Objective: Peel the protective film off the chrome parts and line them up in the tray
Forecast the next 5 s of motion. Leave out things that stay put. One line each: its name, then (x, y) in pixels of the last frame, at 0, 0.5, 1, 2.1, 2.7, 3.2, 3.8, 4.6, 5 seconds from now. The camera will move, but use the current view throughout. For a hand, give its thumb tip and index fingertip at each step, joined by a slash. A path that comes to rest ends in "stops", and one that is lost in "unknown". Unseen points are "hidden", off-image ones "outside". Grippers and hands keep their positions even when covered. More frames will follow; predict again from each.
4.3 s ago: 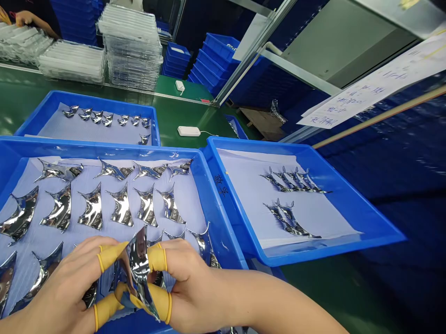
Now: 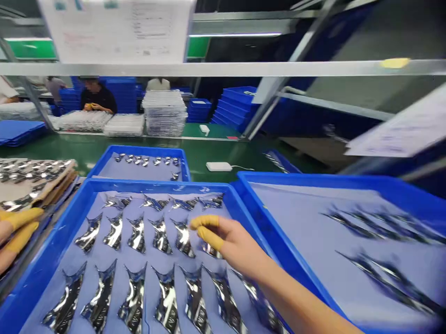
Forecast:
curved chrome trim part: (210, 247) (204, 240) (180, 250) (177, 285) (178, 290) (175, 263) (177, 264) (174, 276) (171, 267)
right hand: (195, 228)/(189, 227) (199, 240)/(206, 238) (186, 263)/(189, 274) (177, 302)/(184, 307) (181, 293)/(180, 304) (181, 263)/(184, 276) (190, 249)/(190, 264) (168, 258)/(173, 266) (178, 250)/(183, 269)

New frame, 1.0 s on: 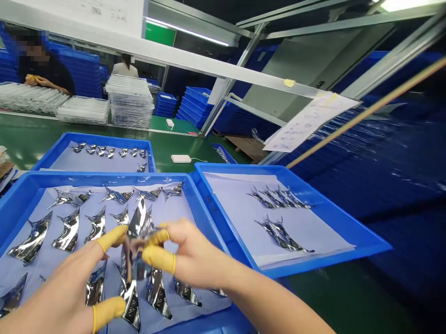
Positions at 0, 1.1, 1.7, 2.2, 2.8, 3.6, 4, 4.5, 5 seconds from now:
curved chrome trim part: (138, 238) (136, 269) (136, 274) (134, 248) (137, 248) (133, 259) (129, 251) (131, 256) (128, 253)
right hand: (143, 248)/(146, 258) (132, 289)/(140, 291) (137, 279)/(137, 289) (139, 250)/(142, 260) (147, 234)/(149, 248) (127, 247)/(133, 253) (136, 237)/(142, 254) (139, 246)/(135, 255) (135, 248)/(135, 255)

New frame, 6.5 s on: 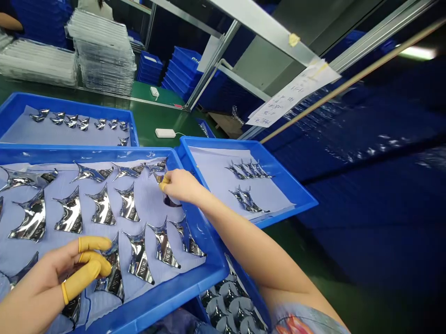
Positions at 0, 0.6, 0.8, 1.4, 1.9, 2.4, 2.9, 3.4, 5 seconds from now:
curved chrome trim part: (128, 204) (127, 204) (127, 205) (108, 240) (112, 246) (110, 242) (113, 249) (111, 224) (100, 240)
left hand: (101, 259)/(108, 244) (104, 260)/(110, 247) (106, 260)/(109, 248) (102, 271)/(101, 227) (105, 292)/(105, 253) (105, 281)/(101, 249) (92, 272)/(97, 245) (96, 276)/(95, 231) (70, 260)/(96, 264)
right hand: (162, 186)/(164, 189) (116, 207)/(126, 203) (117, 205)/(128, 206) (107, 256)/(114, 264) (110, 278)/(122, 273) (111, 266)/(122, 269) (114, 261)/(119, 265) (120, 237)/(125, 245) (107, 223)/(116, 227)

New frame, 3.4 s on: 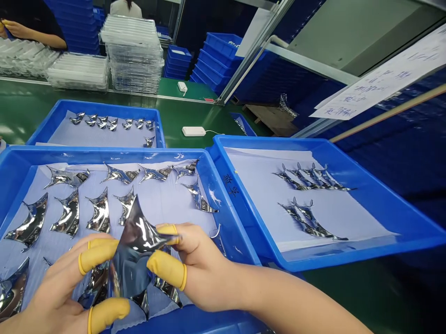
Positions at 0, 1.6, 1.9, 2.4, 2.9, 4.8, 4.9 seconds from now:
curved chrome trim part: (136, 249) (120, 264) (121, 262) (131, 272) (126, 265) (185, 201) (185, 201)
left hand: (118, 295)/(118, 245) (92, 278)/(118, 285) (112, 272)/(117, 283) (118, 264)/(126, 264) (112, 282)/(115, 280) unknown
right hand: (145, 263)/(150, 273) (131, 241)/(140, 241) (133, 246)/(138, 248) (137, 257)/(129, 256) (134, 261)/(135, 252) (129, 204)/(140, 202) (116, 212)/(123, 207)

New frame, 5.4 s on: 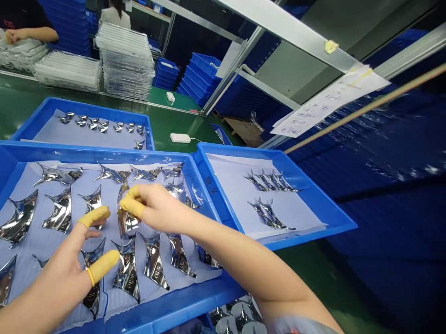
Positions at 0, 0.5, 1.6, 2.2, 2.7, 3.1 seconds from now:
curved chrome trim part: (128, 213) (133, 245) (137, 250) (145, 256) (145, 256) (140, 261)
left hand: (113, 245)/(108, 214) (132, 272)/(133, 245) (121, 266)/(137, 253) (131, 292)/(136, 287) (132, 285)/(148, 265) (118, 279)/(131, 274)
right hand: (121, 205)/(127, 215) (139, 267)/(143, 268) (141, 271)/(142, 276) (147, 243)/(146, 245) (146, 231)/(147, 235) (146, 236)/(140, 240)

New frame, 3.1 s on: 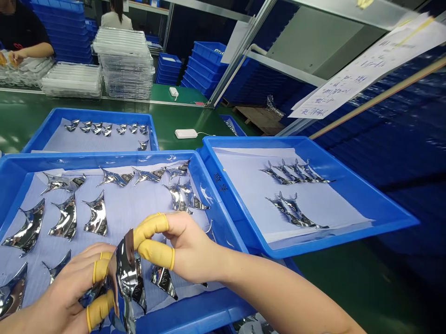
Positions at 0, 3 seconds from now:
right hand: (138, 248)/(131, 251) (213, 191)/(208, 185)

